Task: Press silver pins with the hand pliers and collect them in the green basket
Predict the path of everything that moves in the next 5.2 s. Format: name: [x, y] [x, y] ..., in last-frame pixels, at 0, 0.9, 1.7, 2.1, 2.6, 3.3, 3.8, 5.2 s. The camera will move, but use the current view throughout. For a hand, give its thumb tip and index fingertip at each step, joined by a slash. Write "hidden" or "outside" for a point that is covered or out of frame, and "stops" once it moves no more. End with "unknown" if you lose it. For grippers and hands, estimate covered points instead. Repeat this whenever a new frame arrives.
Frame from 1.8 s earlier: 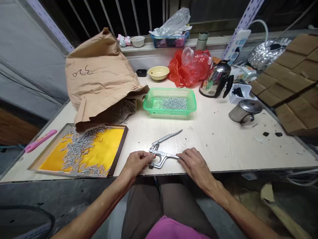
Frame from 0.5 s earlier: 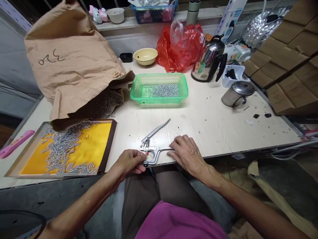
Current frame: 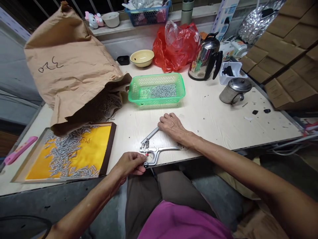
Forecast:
silver hand pliers: [156, 149] [158, 149] [157, 150] [156, 149] [157, 149] [164, 145] [164, 142] [154, 153]
left hand: [151, 157]/[147, 160] [150, 157]/[147, 160] [152, 158]/[147, 161] [151, 158]/[147, 162] [146, 157]/[144, 162] [165, 151]/[167, 134] [166, 142]/[164, 141] [166, 166]/[167, 158]
right hand: [161, 126]/[161, 128] [168, 130]/[165, 130] [168, 160]/[161, 130] [166, 155]/[158, 133] [166, 154]/[159, 136] [173, 153]/[171, 138] [169, 142]/[171, 140] [131, 138]/[129, 136]

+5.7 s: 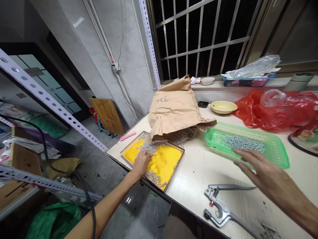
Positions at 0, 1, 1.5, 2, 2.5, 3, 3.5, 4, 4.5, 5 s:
silver hand pliers: [225, 210] [225, 210] [222, 201] [223, 200] [225, 199] [226, 200] [226, 201] [229, 201] [237, 203] [240, 204]
small silver pin: hidden [151, 169] [187, 181] [215, 201] [216, 202] [219, 205] [220, 206] [216, 205] hidden hidden
left hand: [150, 157]/[152, 159] [154, 168]/[151, 167] [190, 184]/[187, 181] [224, 202]/[213, 203] [226, 206]/[211, 204] [232, 212]/[213, 206] [233, 214]/[212, 207] [221, 200]/[211, 201] [244, 214]/[250, 193] [249, 211]/[240, 204]
right hand: [239, 164]/[233, 149] [156, 163]/[154, 166] [216, 188]/[209, 183] [251, 219]/[246, 215] [257, 217]/[252, 220] [249, 221]/[248, 199] [251, 223]/[243, 182] [252, 218]/[254, 205] [254, 223]/[254, 200] [248, 210]/[251, 211]

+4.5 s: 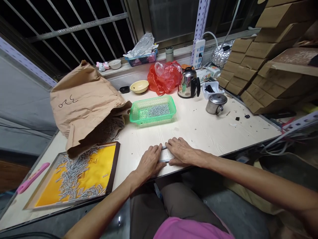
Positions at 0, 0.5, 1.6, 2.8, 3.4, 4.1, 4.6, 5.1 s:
silver hand pliers: [162, 158] [164, 157] [155, 164] [152, 162] [148, 168] [154, 159] stops
left hand: [165, 162]/[164, 147] [166, 158]/[162, 158] [178, 184]/[174, 170] [139, 182]/[143, 178] [103, 180]/[107, 181] [148, 167]/[144, 173] [150, 166]/[147, 170] [151, 167]/[148, 170]
right hand: [170, 163]/[167, 149] [166, 157]/[169, 157] [144, 177]/[148, 177] [141, 174]/[144, 175] [149, 127]/[146, 124] [167, 155]/[165, 159] [168, 155]/[165, 159] [165, 157]/[163, 154]

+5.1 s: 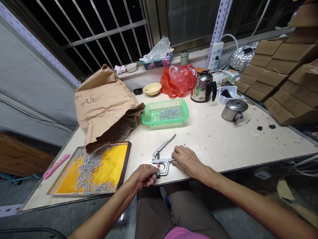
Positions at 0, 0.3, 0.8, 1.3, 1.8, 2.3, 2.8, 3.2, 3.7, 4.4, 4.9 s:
silver hand pliers: [166, 160] [166, 160] [165, 160] [172, 157] [173, 154] [163, 163] [164, 162] [160, 168] [160, 174] stops
left hand: [161, 169]/[158, 172] [162, 169]/[156, 173] [159, 167]/[157, 170] [173, 162]/[173, 149] [176, 154]/[174, 156] [185, 177]/[187, 166] [188, 182]/[188, 170] [191, 184]/[191, 173] [99, 173]/[104, 169] [98, 171]/[99, 173] [91, 183]/[98, 180]
right hand: [175, 161]/[173, 157] [173, 165]/[166, 140] [173, 162]/[172, 150] [180, 163]/[177, 150] [176, 154]/[178, 153] [178, 148]/[179, 149] [154, 170]/[156, 171] [141, 177]/[140, 181] [159, 119]/[157, 111] [152, 162]/[149, 161] [88, 188]/[93, 191]

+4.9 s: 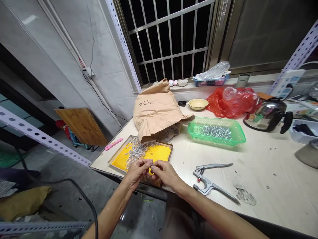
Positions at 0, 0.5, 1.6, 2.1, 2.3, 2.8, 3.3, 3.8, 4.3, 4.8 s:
silver hand pliers: [211, 183] [211, 183] [214, 177] [211, 177] [211, 175] [214, 176] [211, 176] stops
small silver pin: [151, 165] [149, 162] [197, 170] [201, 177] [202, 178] [204, 180] [204, 180] stops
left hand: [153, 163]/[153, 163] [150, 161]/[148, 164] [200, 172]/[198, 171] [208, 174]/[198, 178] [210, 177]/[199, 180] [213, 181]/[200, 184] [213, 181]/[200, 184] [214, 182]/[200, 185] [212, 182]/[199, 185] [210, 182]/[199, 185]
right hand: [150, 166]/[149, 171] [151, 160]/[152, 164] [223, 181]/[219, 176] [226, 184]/[226, 187] [226, 181]/[226, 184] [225, 185]/[220, 162] [222, 186]/[214, 157] [224, 186]/[216, 161] [223, 187]/[219, 161] [223, 187]/[222, 167]

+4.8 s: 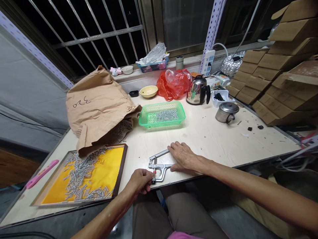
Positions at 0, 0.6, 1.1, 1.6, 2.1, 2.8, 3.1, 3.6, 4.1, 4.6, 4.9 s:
silver hand pliers: [163, 165] [165, 164] [169, 163] [171, 162] [169, 163] [161, 170] [161, 168] [162, 168] [158, 174] stops
left hand: [159, 173]/[153, 179] [166, 168]/[167, 157] [170, 167]/[171, 153] [173, 166]/[171, 162] [170, 169]/[171, 160] [180, 182]/[179, 170] [183, 184]/[180, 169] [189, 186]/[182, 168] [118, 182]/[124, 174] [88, 191]/[92, 194] [99, 183]/[101, 185]
right hand: [172, 170]/[170, 153] [171, 168]/[171, 154] [176, 168]/[172, 152] [174, 164]/[176, 162] [175, 168]/[171, 156] [166, 150]/[167, 152] [151, 181]/[152, 181] [153, 178]/[152, 180] [153, 116]/[154, 111] [174, 171]/[172, 166] [171, 177]/[169, 172]

